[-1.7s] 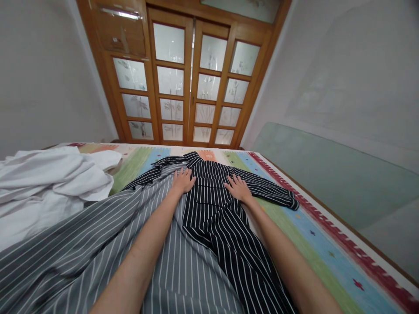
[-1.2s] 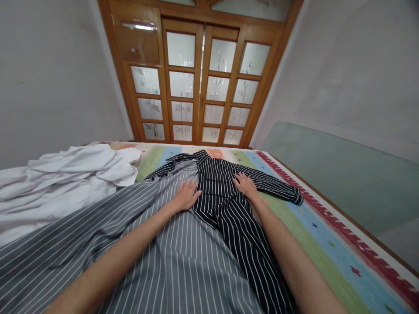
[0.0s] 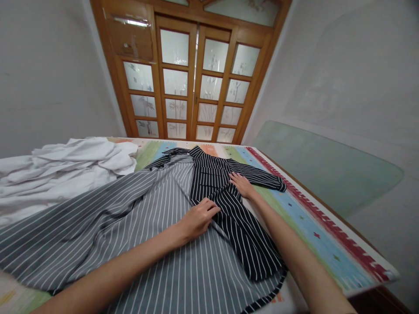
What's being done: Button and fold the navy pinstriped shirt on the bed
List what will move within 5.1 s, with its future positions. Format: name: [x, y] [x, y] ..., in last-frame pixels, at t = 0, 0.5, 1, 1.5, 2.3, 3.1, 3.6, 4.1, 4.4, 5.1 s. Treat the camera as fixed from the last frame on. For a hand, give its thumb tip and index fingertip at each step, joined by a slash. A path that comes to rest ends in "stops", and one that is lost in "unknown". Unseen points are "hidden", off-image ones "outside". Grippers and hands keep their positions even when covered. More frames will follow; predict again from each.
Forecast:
navy pinstriped shirt: [194, 208] [195, 206] [196, 207] [197, 207] [199, 209] [199, 209] [200, 209] [202, 210] [203, 212] [195, 213]
left hand: [207, 216]/[221, 213] [227, 215]/[230, 211] [239, 235]/[240, 236] [254, 238]/[244, 240] outside/[230, 272] [197, 190]/[194, 185] [199, 183]/[191, 173] [198, 179]/[191, 172] [207, 194]/[198, 178] [201, 230]/[204, 216]
right hand: [231, 182]/[228, 175] [231, 181]/[228, 175] [230, 181]/[228, 175] [230, 181]/[228, 175] [231, 181]/[228, 174] [260, 257]/[262, 250] [288, 279]/[279, 279] [294, 283]/[295, 283] [254, 217]/[259, 226] [235, 179]/[240, 173]

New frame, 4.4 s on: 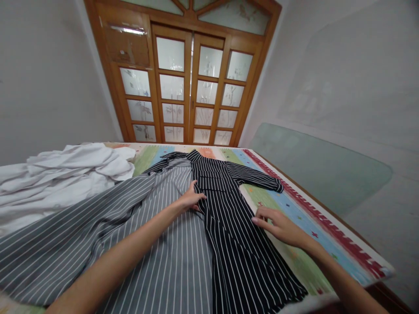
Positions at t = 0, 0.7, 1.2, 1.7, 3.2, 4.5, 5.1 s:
navy pinstriped shirt: [203, 215] [194, 217] [195, 219] [194, 216] stops
left hand: [206, 197]/[197, 182] [201, 234]/[204, 220] [179, 214]/[180, 201] [103, 193]/[95, 194] [132, 167]/[130, 167] [196, 268]/[195, 257] [191, 269]/[195, 244]
right hand: [253, 219]/[258, 227] [234, 181]/[238, 175] [225, 176]/[227, 170] [192, 179]/[194, 172] [191, 178]/[194, 172] [192, 175]/[191, 173] unknown

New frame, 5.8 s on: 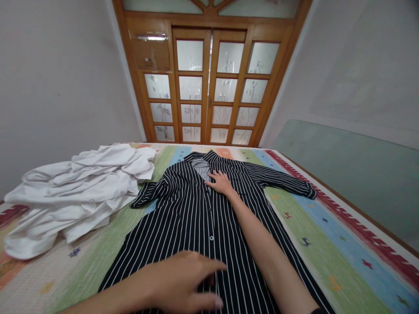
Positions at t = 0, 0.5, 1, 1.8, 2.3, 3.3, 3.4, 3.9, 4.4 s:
navy pinstriped shirt: [209, 218] [209, 216] [210, 217] [209, 217] [208, 217] [208, 210] [208, 210] stops
left hand: [214, 288]/[227, 263] [152, 187]/[152, 181] [143, 162]/[147, 157] [111, 146]/[108, 143] [107, 150]/[106, 142] [198, 164]/[196, 155] [198, 163]/[195, 153] [190, 161]/[192, 157] [187, 164]/[186, 157]

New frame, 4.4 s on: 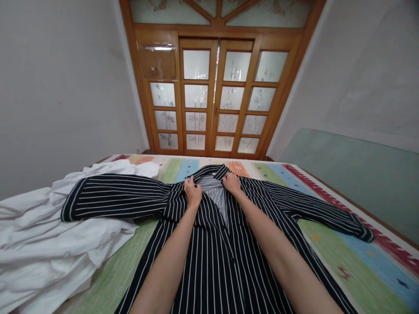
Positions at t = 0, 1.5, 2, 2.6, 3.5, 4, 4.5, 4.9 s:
navy pinstriped shirt: [224, 242] [230, 251] [230, 251] [230, 252] [230, 253] [230, 252] [229, 250] [227, 248]
left hand: [196, 185]/[195, 176] [183, 180]/[183, 181] [185, 179]/[183, 180] [185, 179]/[184, 181] [186, 178]/[184, 180] [182, 180]/[182, 181] [193, 176]/[194, 178] [199, 179]/[200, 175]
right hand: [224, 178]/[224, 179] [261, 176]/[262, 173] [252, 181]/[254, 181] [257, 178]/[253, 176] [251, 189]/[251, 186] [257, 175]/[255, 182] [241, 172]/[240, 174] [234, 174]/[228, 176]

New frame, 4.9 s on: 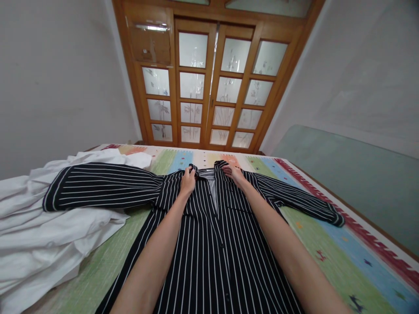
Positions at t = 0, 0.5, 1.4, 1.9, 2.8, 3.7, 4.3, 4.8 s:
left hand: [192, 171]/[194, 167] [200, 181]/[205, 177] [209, 188]/[208, 182] [205, 176]/[204, 172] [202, 171]/[202, 171] [210, 170]/[213, 170] stops
right hand: [227, 166]/[221, 168] [221, 184]/[219, 178] [219, 178]/[220, 176] [217, 174]/[217, 173] [215, 174]/[214, 174] [219, 170]/[215, 168] [215, 172]/[212, 172] [216, 171]/[213, 172]

